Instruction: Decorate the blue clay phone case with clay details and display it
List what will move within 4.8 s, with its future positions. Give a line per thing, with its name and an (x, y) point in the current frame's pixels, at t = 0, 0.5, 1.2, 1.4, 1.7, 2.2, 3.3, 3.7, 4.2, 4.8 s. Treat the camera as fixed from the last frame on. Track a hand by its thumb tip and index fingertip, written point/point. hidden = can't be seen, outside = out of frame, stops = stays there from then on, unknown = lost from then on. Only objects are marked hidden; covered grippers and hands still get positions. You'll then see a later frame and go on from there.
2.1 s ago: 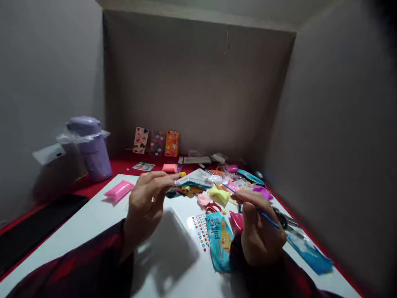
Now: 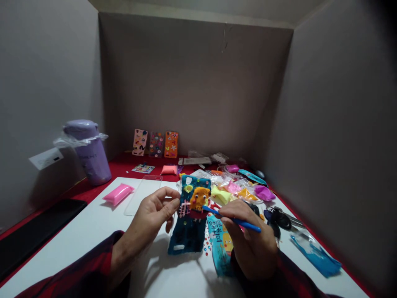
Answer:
blue clay-decorated phone case: (190, 214) (190, 215) (189, 205) (186, 201) (185, 189) (169, 180) (195, 215) stops
blue plastic sculpting tool: (232, 219) (232, 221) (250, 205) (249, 199) (250, 202) (250, 209) (240, 223) stops
left hand: (183, 198)/(180, 202) (183, 199)/(180, 201) (167, 204)/(179, 206) (164, 205)/(182, 205) (163, 207)/(182, 205) (160, 179)/(155, 181) (185, 202)/(183, 204) stops
right hand: (225, 217)/(219, 216) (224, 218)/(218, 220) (242, 205)/(241, 198) (242, 198)/(241, 194) (240, 202)/(239, 197) (242, 209)/(240, 202) (230, 219)/(224, 221) stops

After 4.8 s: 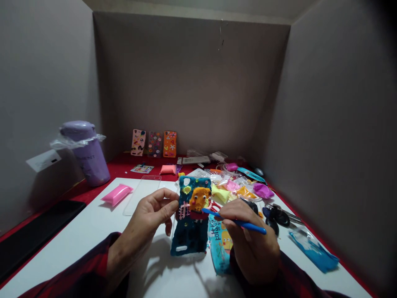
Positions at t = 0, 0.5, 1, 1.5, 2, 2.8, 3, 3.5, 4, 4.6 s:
blue plastic sculpting tool: (234, 221) (232, 220) (234, 220) (235, 216) (232, 213) stops

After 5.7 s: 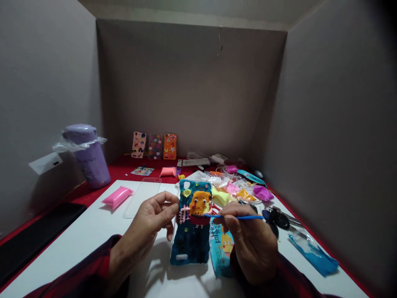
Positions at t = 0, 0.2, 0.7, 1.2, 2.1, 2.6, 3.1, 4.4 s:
blue clay-decorated phone case: (192, 222) (192, 222) (193, 222) (192, 219) stops
right hand: (229, 217)/(223, 217) (226, 217)/(222, 219) (227, 217)/(222, 219) (237, 214)/(229, 217) (229, 217)/(218, 220) stops

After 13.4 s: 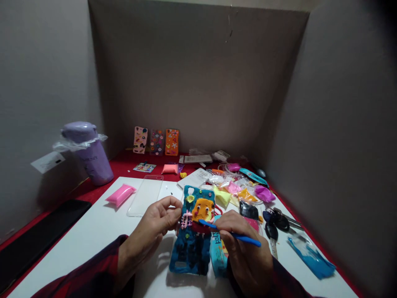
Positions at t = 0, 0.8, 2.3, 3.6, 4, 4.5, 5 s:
blue clay-decorated phone case: (194, 229) (194, 229) (194, 230) (194, 230) (189, 225) (185, 211) (182, 208)
blue plastic sculpting tool: (230, 233) (231, 231) (235, 233) (235, 233) (237, 233) (247, 267) (239, 251)
left hand: (185, 209)/(182, 211) (185, 209)/(182, 212) (184, 208)/(181, 211) (185, 208)/(181, 211) (182, 202)/(180, 206) (177, 198)/(175, 198) (174, 198)/(172, 199)
right hand: (224, 230)/(217, 234) (225, 230)/(218, 232) (228, 230)/(220, 234) (230, 230)/(222, 233) (233, 230)/(224, 231) (236, 263)/(225, 261) (228, 250)/(222, 243)

